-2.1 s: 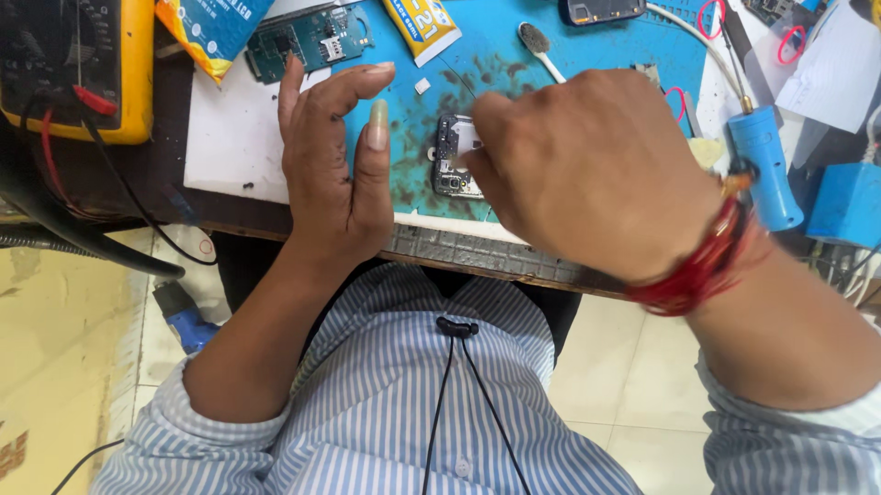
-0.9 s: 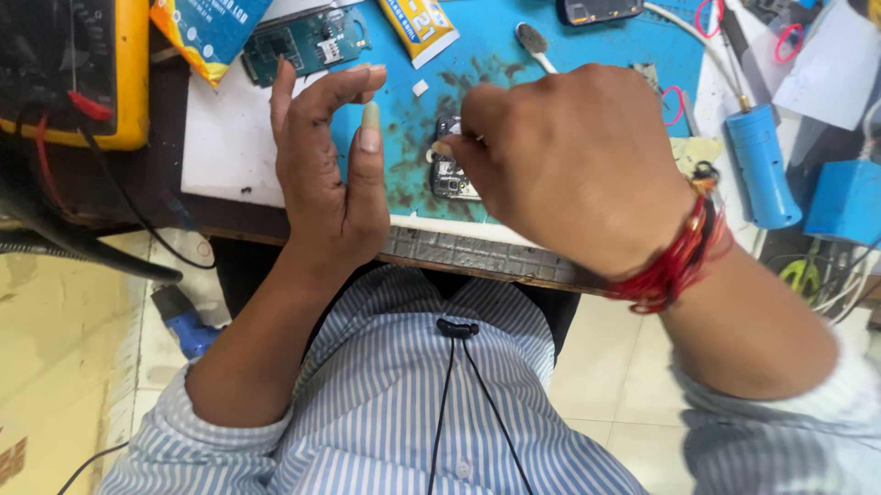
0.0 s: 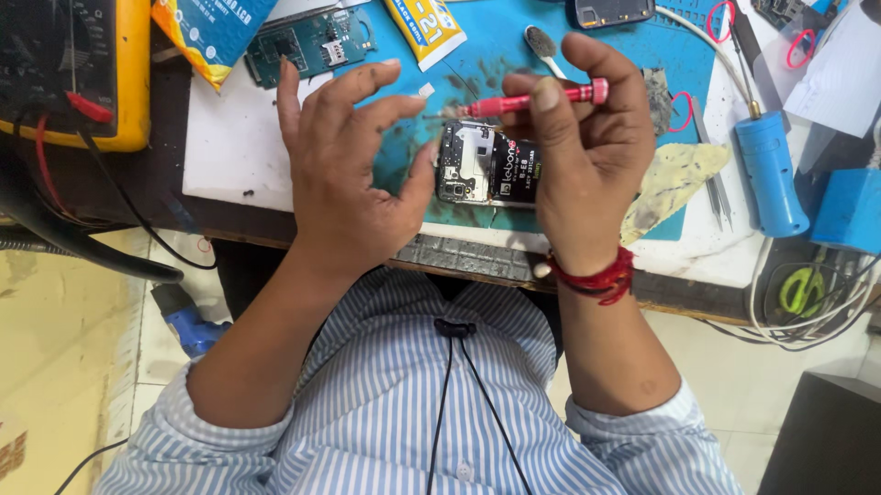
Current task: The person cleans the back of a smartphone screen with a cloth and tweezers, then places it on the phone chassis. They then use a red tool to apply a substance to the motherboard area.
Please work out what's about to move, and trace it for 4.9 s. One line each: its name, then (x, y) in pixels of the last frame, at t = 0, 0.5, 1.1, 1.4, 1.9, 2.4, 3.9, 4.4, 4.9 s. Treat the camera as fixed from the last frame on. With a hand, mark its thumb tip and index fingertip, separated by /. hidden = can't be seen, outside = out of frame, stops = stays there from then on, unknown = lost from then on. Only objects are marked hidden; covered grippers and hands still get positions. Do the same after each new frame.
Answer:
red precision screwdriver: (526, 102) (529, 122) (518, 147) (515, 158) (499, 164) (503, 169) (659, 50) (711, 16) (773, 80)
dark phone back cover: (611, 10) (611, 10) (611, 10) (611, 10) (611, 10) (611, 10) (611, 10) (636, 22) (671, 60)
left hand: (426, 151)/(410, 106) (436, 152)/(428, 142) (436, 160)/(423, 161) (438, 164)/(428, 165) (489, 205)/(453, 102) (473, 202)/(454, 117) (485, 206)/(452, 134) stops
right hand: (543, 89)/(563, 54) (556, 109)/(577, 75) (513, 148)/(561, 97) (490, 164)/(555, 96) (498, 170)/(515, 123) (463, 163)/(486, 131) (679, 12)/(663, 23) (685, 14)/(700, 16) (722, 72)/(721, 66)

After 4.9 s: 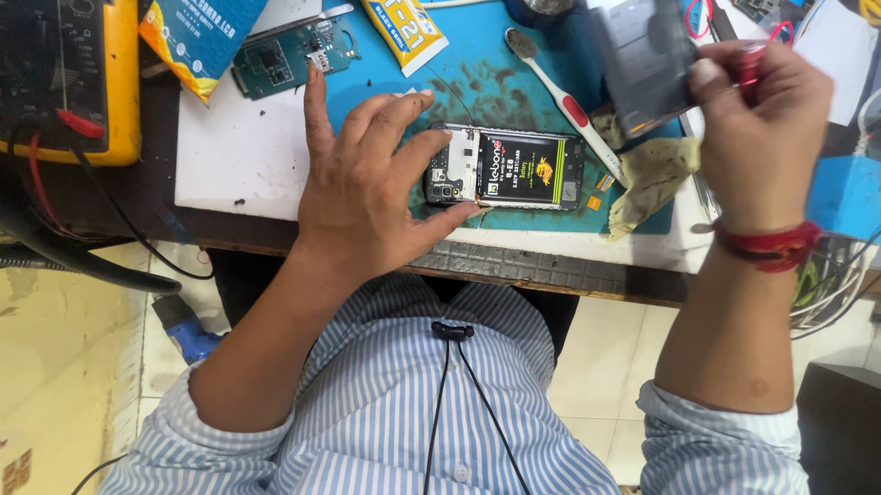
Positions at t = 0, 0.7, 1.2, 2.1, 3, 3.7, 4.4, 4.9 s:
red precision screwdriver: (750, 71) (618, 122) (607, 150) (727, 69) (557, 88) (519, 153) (499, 162) (520, 188)
dark phone back cover: (644, 58) (531, 63) (526, 85) (580, 76) stops
left hand: (473, 209)/(437, 139) (475, 211)/(438, 136) (473, 211)/(437, 138) (472, 210)/(438, 141) (467, 192)/(432, 133) (440, 173)/(431, 163) (452, 187)/(435, 172) (465, 222)/(453, 178)
right hand: (700, 66)/(698, 60) (639, 109)/(618, 75) (613, 121)/(596, 96) (696, 50)/(698, 42) (562, 77)/(617, 52) (523, 150)/(585, 131) (509, 168)/(546, 113) (526, 191)/(542, 146)

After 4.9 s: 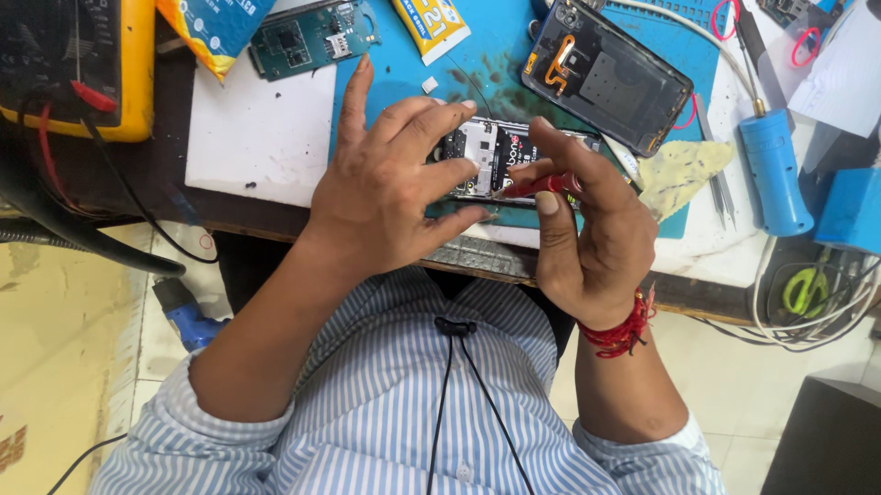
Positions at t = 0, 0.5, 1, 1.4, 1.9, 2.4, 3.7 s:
red precision screwdriver: (540, 186) (530, 189) (521, 192) (508, 197) (519, 196) (529, 195) (541, 132)
left hand: (477, 218)/(467, 173) (478, 215)/(462, 172) (475, 215)/(460, 175) (475, 214)/(459, 175) (476, 212)/(459, 175) (478, 213)/(461, 175) (455, 152)/(448, 137)
right hand: (544, 189)/(566, 144) (507, 199)/(516, 174) (500, 201)/(537, 185) (515, 200)/(567, 201) (519, 208)/(557, 199) (529, 202)/(577, 206) (572, 127)/(589, 95)

